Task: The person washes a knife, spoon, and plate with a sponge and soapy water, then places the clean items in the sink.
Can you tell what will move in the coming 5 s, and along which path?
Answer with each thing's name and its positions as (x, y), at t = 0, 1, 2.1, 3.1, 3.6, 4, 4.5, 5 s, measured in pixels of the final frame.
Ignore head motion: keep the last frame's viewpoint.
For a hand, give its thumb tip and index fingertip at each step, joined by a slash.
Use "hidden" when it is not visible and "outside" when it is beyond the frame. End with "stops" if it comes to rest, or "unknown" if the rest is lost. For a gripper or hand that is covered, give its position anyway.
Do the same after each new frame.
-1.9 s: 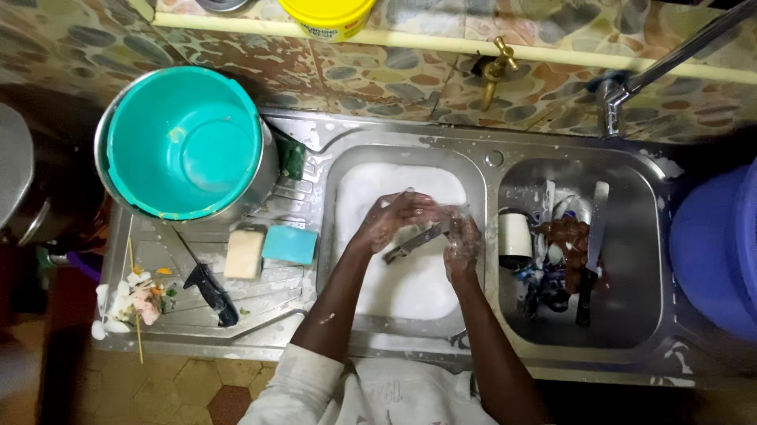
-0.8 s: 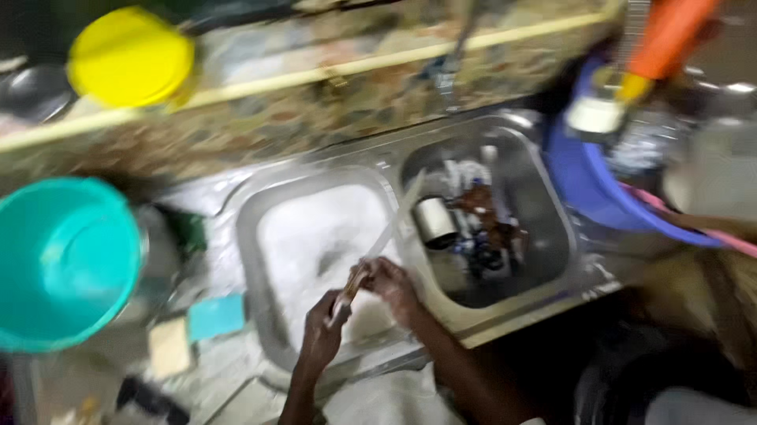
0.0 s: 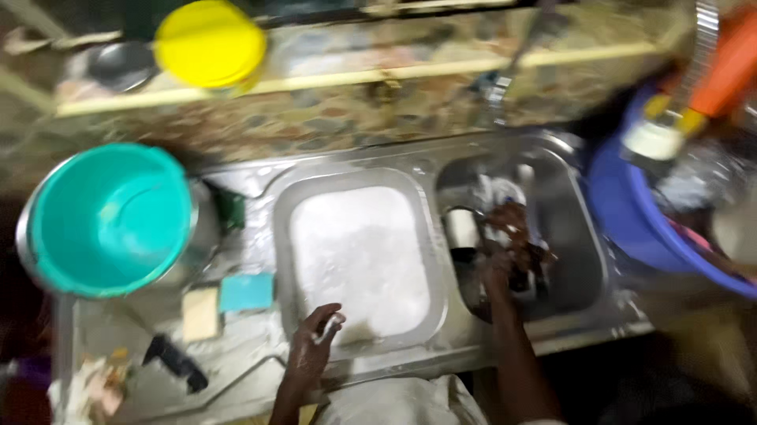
slim knife with dark red handle: hidden hidden (369, 267) (362, 290) (367, 257) (351, 263) (360, 291) (379, 249)
blue sponge: (246, 292) (246, 292) (246, 292) (337, 261) (357, 277) (353, 281) (292, 239) (369, 307)
left hand: (338, 322)/(341, 307) (332, 325)/(334, 315) (300, 311)/(301, 306) (352, 254)/(336, 249) (370, 280)/(336, 261) (366, 276)/(364, 281) (311, 226)/(306, 226) (391, 316)/(382, 290)
right hand: (482, 254)/(480, 239) (394, 270)/(398, 249) (364, 284)/(360, 273) (381, 341)/(384, 301) (382, 297)/(379, 283) (398, 306)/(389, 290) (384, 311)/(376, 312) (371, 279)/(369, 268)

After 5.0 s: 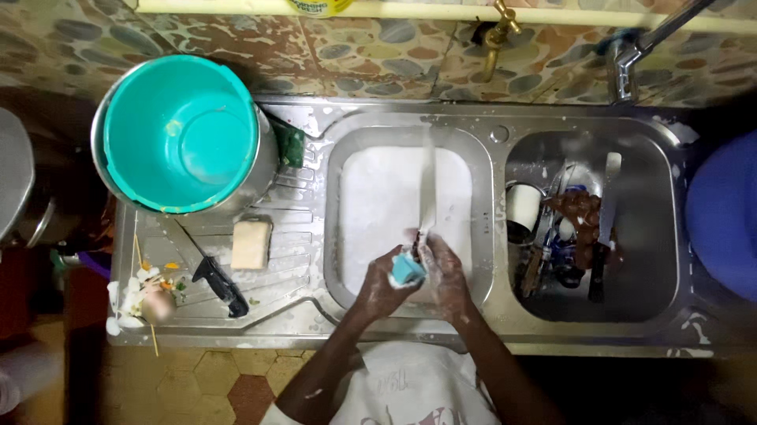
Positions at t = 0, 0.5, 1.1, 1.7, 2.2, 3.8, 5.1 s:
slim knife with dark red handle: (426, 213) (417, 265) (410, 259) (417, 261) (425, 252) (421, 259) (415, 256)
blue sponge: (406, 269) (377, 256) (419, 269) (420, 262) (399, 241) (409, 228) (434, 250)
left hand: (423, 282)/(418, 254) (380, 269)/(385, 241) (405, 286)/(411, 265) (412, 251)/(403, 233) (410, 244)/(394, 231) (416, 262)/(433, 229) (450, 240)/(433, 246)
right hand: (412, 241)/(411, 230) (428, 273)/(423, 259) (422, 285)/(417, 285) (436, 298)/(430, 288) (429, 262)/(427, 252) (445, 276)/(437, 254) (488, 250)/(488, 243)

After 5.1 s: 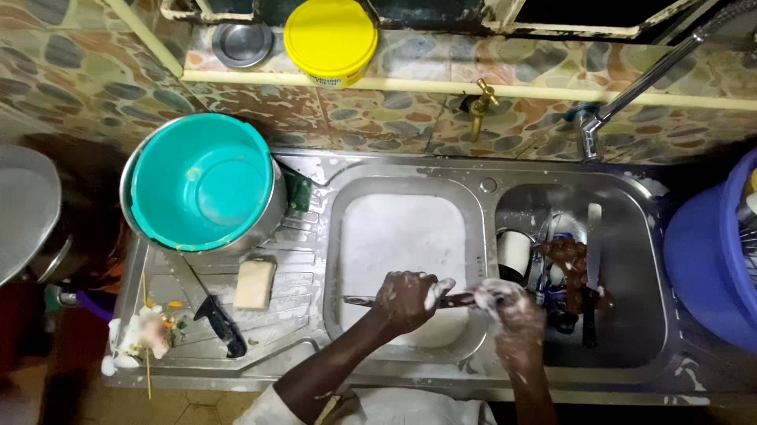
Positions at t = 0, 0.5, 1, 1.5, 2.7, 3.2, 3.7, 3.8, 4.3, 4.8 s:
slim knife with dark red handle: (414, 301) (414, 337) (429, 275) (427, 274) (409, 253) (403, 256) (401, 294) (405, 292) (393, 266) (391, 266)
blue sponge: (433, 295) (431, 309) (406, 302) (414, 291) (405, 275) (405, 279) (340, 225) (326, 222) (397, 292) (393, 282)
left hand: (448, 286)/(431, 292) (441, 310)/(428, 300) (416, 285)/(415, 278) (431, 285)/(431, 283) (418, 272)/(417, 271) (416, 285)/(420, 280) (356, 216)/(355, 216) (343, 209)/(341, 209) (419, 294)/(415, 281) (407, 285)/(407, 281)
right hand: (484, 297)/(484, 290) (429, 342)/(429, 331) (434, 334)/(449, 314) (416, 324)/(450, 304) (428, 295)/(418, 309) (427, 300)/(421, 310) (423, 321)/(418, 331) (427, 321)/(418, 329) (418, 320)/(413, 332) (420, 323)/(412, 323)

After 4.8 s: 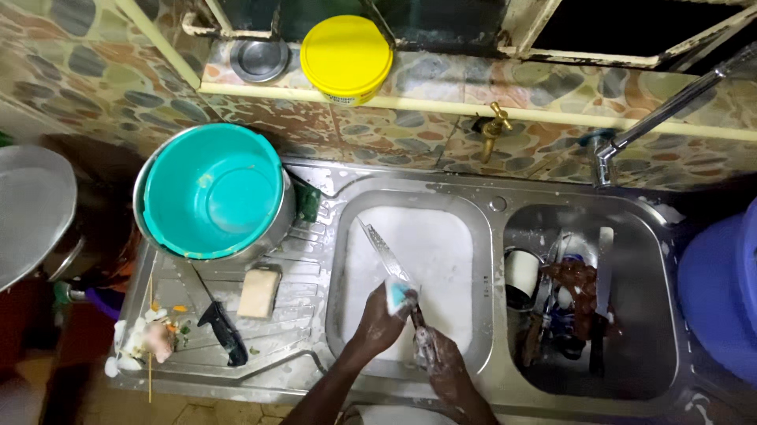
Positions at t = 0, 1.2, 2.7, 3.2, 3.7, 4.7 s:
slim knife with dark red handle: (397, 277) (448, 321) (445, 314) (418, 278) (411, 298) hidden
blue sponge: (399, 295) (418, 337) (314, 298) (298, 301) stops
left hand: (413, 300)/(414, 296) (444, 348)/(439, 337) (321, 307)/(305, 295) (404, 318)/(402, 299) (396, 288)/(393, 292) (409, 281)/(409, 282)
right hand: (425, 338)/(417, 337) (488, 267)/(467, 285) (493, 276)/(472, 285) (436, 258)/(426, 259) (414, 310)/(413, 286) (420, 320)/(418, 312)

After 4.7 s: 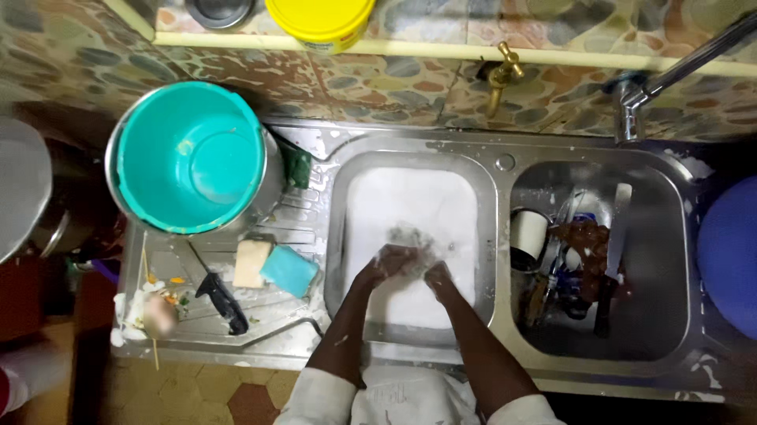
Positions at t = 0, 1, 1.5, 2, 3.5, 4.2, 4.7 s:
slim knife with dark red handle: hidden (418, 250) (415, 276) (526, 282) hidden hidden hidden
left hand: (410, 241)/(410, 242) (387, 288)/(379, 305) (374, 322)/(385, 304) (484, 320)/(475, 331) (314, 326)/(321, 321) (258, 286)/(262, 283) (264, 302)/(224, 297)
right hand: (423, 279)/(420, 271) (419, 243)/(410, 241) (483, 237)/(470, 227) (499, 296)/(484, 293) (444, 204)/(466, 195) (441, 254)/(459, 230) (444, 250)/(462, 240)

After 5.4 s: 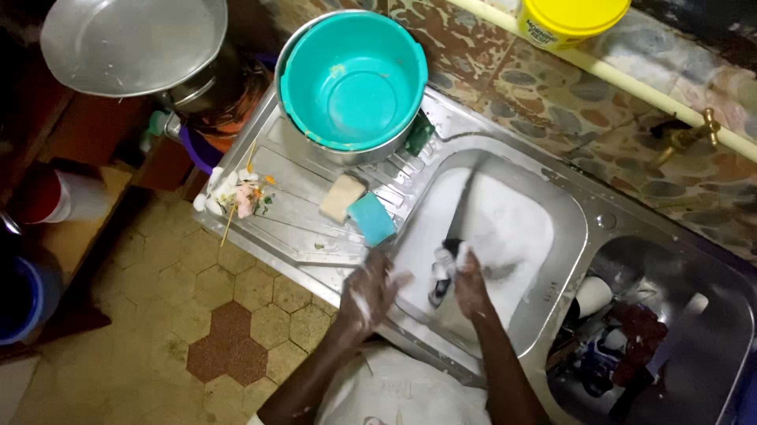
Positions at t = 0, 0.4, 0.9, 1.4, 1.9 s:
blue sponge: (371, 218) (374, 214) (422, 249) (449, 253) (464, 259)
large knife with black handle: (453, 238) (477, 253) (485, 274) (480, 277) (468, 246)
left hand: (412, 281)/(395, 248) (391, 235)/(382, 200) (429, 268)/(440, 254) (454, 250)/(451, 244) (474, 269)/(466, 249)
right hand: (454, 262)/(461, 245) (469, 268)/(470, 260) (494, 289)/(476, 292) (489, 293)/(474, 292) (460, 293)/(474, 270)

